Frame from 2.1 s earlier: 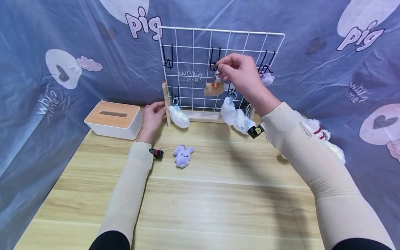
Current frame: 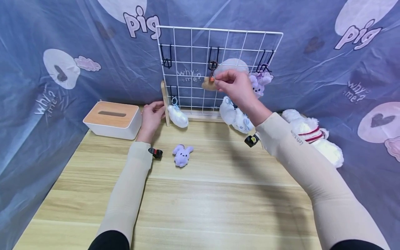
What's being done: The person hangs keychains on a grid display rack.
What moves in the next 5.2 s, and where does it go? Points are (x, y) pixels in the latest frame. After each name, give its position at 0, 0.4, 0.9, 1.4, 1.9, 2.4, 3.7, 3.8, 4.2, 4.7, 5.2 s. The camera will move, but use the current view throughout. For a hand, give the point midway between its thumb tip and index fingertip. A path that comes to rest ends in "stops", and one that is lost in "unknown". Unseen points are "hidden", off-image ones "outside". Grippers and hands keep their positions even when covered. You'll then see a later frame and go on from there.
right hand: (219, 80) (212, 93) (203, 106) (195, 121) (187, 138) (184, 143) (186, 147) (186, 147) (186, 147) (185, 146) (184, 141)

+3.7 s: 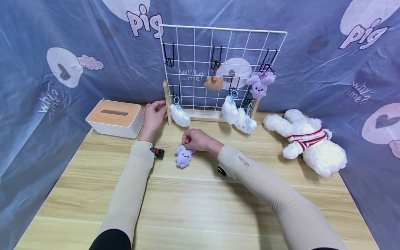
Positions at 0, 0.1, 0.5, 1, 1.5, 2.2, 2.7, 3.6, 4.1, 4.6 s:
purple plush bunny keychain: (183, 157) (184, 157) (183, 157) (183, 157) (183, 156) (183, 146) (181, 137) (171, 116) (169, 102) (167, 90)
right hand: (188, 146) (188, 147) (188, 146) (187, 145) (186, 140) (185, 132) (183, 125) (173, 100) (171, 80) (168, 66)

